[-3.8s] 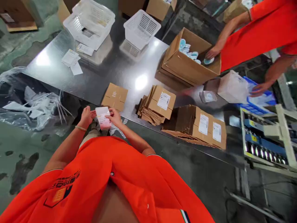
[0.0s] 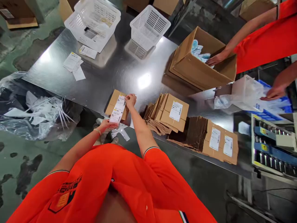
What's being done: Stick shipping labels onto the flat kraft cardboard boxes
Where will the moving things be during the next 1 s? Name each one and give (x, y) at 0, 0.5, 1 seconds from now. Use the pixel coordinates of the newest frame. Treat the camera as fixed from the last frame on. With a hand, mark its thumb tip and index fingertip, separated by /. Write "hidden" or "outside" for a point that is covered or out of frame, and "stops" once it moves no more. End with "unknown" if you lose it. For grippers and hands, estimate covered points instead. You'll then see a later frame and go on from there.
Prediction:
strip of white shipping labels: (116, 116) (111, 122) (116, 123)
flat kraft box: (118, 104) (118, 104) (168, 103)
left hand: (118, 124)/(115, 124) (110, 117)/(110, 112) (118, 125)/(118, 118)
right hand: (126, 98)/(126, 97) (126, 104)/(129, 99) (175, 111)/(174, 109)

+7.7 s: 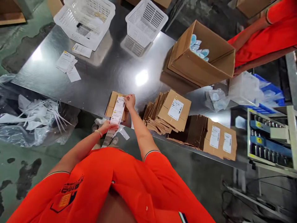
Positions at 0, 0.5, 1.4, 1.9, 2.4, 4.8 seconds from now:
strip of white shipping labels: (116, 118) (110, 126) (115, 124) (103, 127) (111, 131) (111, 128)
flat kraft box: (118, 106) (118, 106) (180, 112) (179, 112) (179, 112) hidden
left hand: (119, 126)/(117, 125) (109, 124)/(107, 123) (116, 123)/(113, 109) (98, 118)/(94, 111) (114, 129)/(112, 125) (111, 121)/(107, 115)
right hand: (125, 99)/(125, 99) (120, 104)/(123, 98) (165, 114)/(171, 109) (106, 126)/(108, 122) (114, 123)/(114, 125) (112, 124)/(116, 123)

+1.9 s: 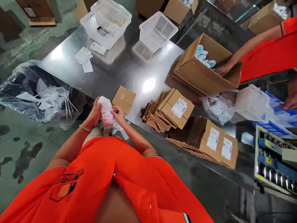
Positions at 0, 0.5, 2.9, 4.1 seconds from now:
strip of white shipping labels: (106, 113) (112, 119) (113, 116) (111, 119)
left hand: (104, 102)/(101, 98) (116, 118)/(114, 115) (114, 108)/(112, 104) (113, 117)/(110, 119)
right hand: (109, 111)/(112, 109) (117, 112)/(117, 114) (115, 112)/(118, 112) (122, 97)/(126, 91)

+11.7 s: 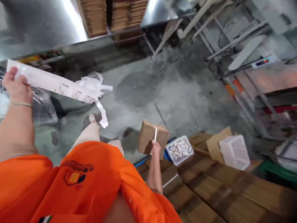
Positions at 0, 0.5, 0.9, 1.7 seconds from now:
strip of white shipping labels: (58, 84) (39, 78) (41, 52) (36, 44)
strapped bundle of flat kraft boxes: (153, 139) (46, 42) outside outside
left hand: (31, 80)/(18, 71) (16, 74)/(16, 79) (6, 21)/(16, 26) (15, 22)/(19, 29)
right hand: (152, 136)/(152, 142) (78, 48)/(85, 57) (47, 8)/(51, 18) outside

